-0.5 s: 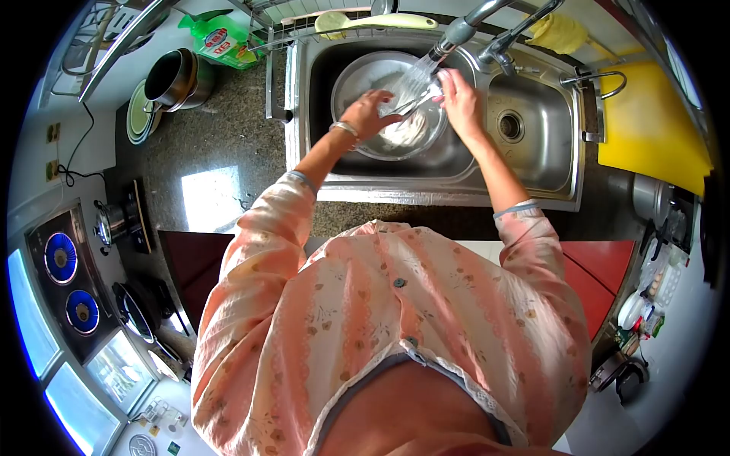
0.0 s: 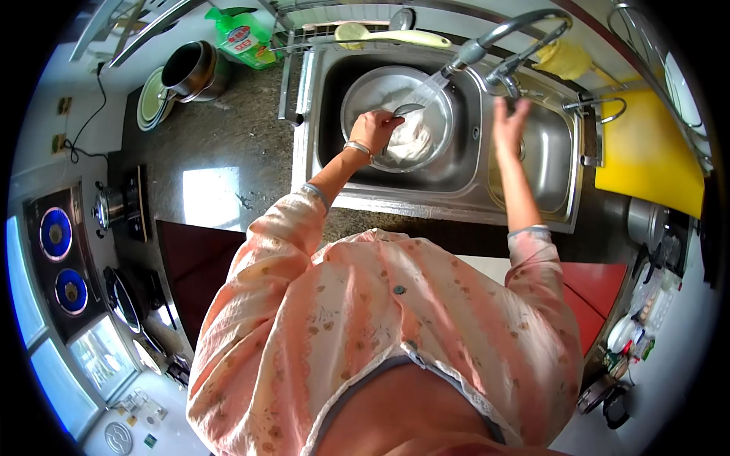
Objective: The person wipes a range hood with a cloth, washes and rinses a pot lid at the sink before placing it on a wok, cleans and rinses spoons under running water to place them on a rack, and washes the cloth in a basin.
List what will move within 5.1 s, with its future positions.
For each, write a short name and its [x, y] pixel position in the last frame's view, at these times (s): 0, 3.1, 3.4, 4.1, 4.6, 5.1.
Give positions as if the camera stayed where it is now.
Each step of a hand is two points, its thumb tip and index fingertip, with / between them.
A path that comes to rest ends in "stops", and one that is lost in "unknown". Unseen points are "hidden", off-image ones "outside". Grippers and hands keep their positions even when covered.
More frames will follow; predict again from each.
white cloth: [411, 139] [411, 139] [411, 139] [396, 135] [388, 147] [382, 117]
left hand: [402, 124]/[393, 123] [57, 101]/[57, 88] [263, 163]/[273, 156] [370, 148]/[371, 147] [383, 119]/[395, 126] [385, 121]/[388, 124]
right hand: [496, 98]/[526, 99] [443, 153]/[442, 142] [432, 121]/[438, 106] [392, 157]/[396, 132] [391, 141]/[392, 134] [384, 124]/[394, 118]

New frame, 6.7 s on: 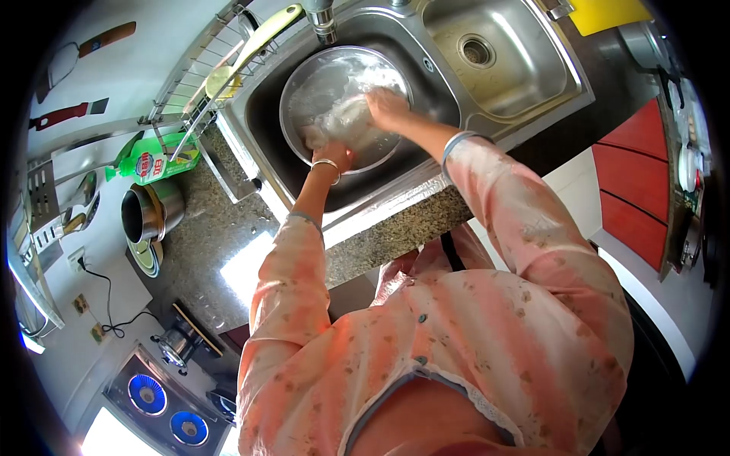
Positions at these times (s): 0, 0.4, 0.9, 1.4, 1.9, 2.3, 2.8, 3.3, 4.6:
white cloth: [346, 123] [356, 126] [351, 130] [311, 114] [348, 128] [301, 105] [364, 134] [351, 138] [344, 136]
left hand: [352, 157]/[349, 148] [345, 128]/[348, 108] [340, 130]/[329, 113] [261, 113]/[260, 106] [371, 161]/[347, 126] [348, 127]/[333, 121] [368, 156]/[351, 129] [325, 154]/[332, 129] [328, 114]/[322, 119]
right hand: [371, 114]/[369, 106] [372, 118]/[368, 112] [339, 113]/[330, 110] [335, 67]/[321, 60] [353, 139]/[352, 140] [285, 94]/[276, 76] [372, 112]/[364, 137] [363, 112]/[357, 132] [348, 149]/[353, 131]

